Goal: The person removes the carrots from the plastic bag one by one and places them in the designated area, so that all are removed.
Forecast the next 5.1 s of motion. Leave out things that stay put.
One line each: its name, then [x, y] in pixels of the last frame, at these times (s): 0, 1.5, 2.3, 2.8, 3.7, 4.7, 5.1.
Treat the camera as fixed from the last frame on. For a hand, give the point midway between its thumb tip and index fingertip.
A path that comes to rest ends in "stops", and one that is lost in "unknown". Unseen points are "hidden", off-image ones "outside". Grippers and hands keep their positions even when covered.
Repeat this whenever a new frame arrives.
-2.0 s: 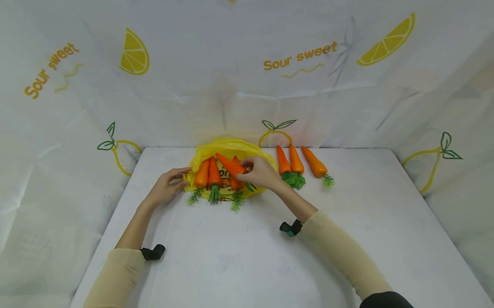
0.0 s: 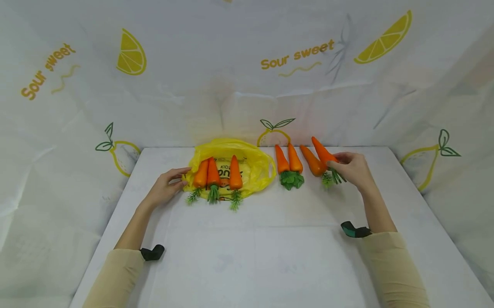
right hand: [336, 159] [327, 165] [330, 158] [320, 153] [292, 158] [255, 171] [247, 175]

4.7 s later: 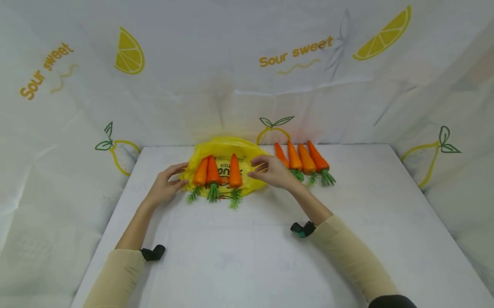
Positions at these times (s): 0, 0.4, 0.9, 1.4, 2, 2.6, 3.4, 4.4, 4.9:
orange carrot with feathery leaves: [235, 172] [235, 172] [235, 172] [234, 171] [232, 172] [236, 172] [268, 153] [321, 146] [333, 150]
left hand: [193, 173] [188, 176] [185, 178] stops
right hand: [255, 170] [246, 173] [243, 174] [237, 176] [240, 175] [245, 175] [280, 158] [332, 149] [345, 153]

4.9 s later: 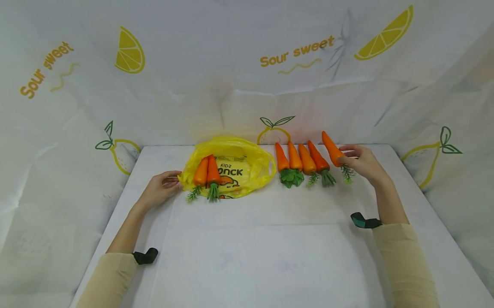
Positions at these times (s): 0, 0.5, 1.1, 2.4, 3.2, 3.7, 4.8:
right hand: [345, 153] [345, 160] [343, 163] [328, 149] [290, 150] [267, 155] [235, 167]

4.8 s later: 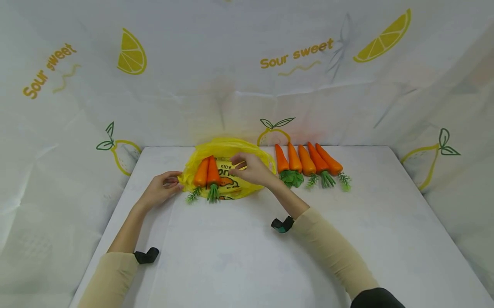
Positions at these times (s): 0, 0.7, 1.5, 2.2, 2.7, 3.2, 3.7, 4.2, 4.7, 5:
orange carrot with green stalks: [212, 172] [213, 172] [213, 172] [216, 172] [222, 170] [230, 167] [239, 171] [256, 170] [284, 170] [307, 165]
right hand: [235, 168] [219, 177] [219, 178] [222, 176] [229, 173] [240, 172] [252, 174] [270, 175] [300, 176] [322, 172]

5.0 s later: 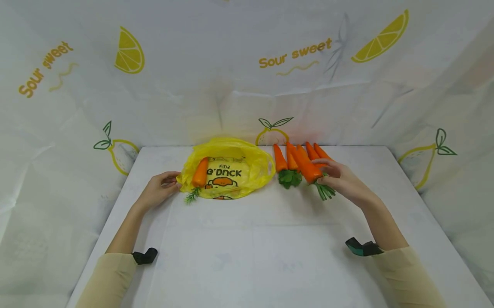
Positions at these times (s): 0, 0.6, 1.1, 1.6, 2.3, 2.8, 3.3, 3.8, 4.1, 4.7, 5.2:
orange carrot with green stalks: [306, 165] [337, 156] [345, 155] [342, 159] stops
right hand: [320, 171] [351, 162] [361, 160] [359, 161] [358, 164] [361, 157] [342, 150] [326, 151] [311, 151] [277, 153] [246, 161]

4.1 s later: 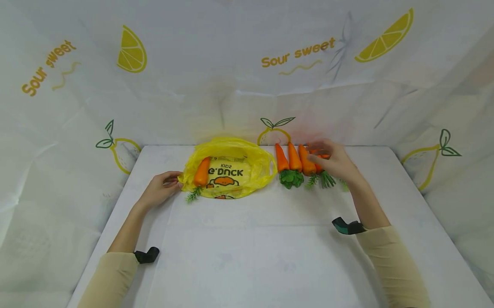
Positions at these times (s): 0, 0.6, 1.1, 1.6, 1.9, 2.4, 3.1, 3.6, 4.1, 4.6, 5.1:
orange carrot with feathery leaves: [201, 172] [201, 172] [201, 172] [201, 172] [201, 172] [201, 172] [202, 172] [204, 172] [206, 173] [211, 172] [219, 169]
right hand: [314, 151] [279, 153] [248, 161] [230, 167] [221, 173] [207, 179] [200, 179] [203, 177] [206, 178] [213, 177] [222, 178]

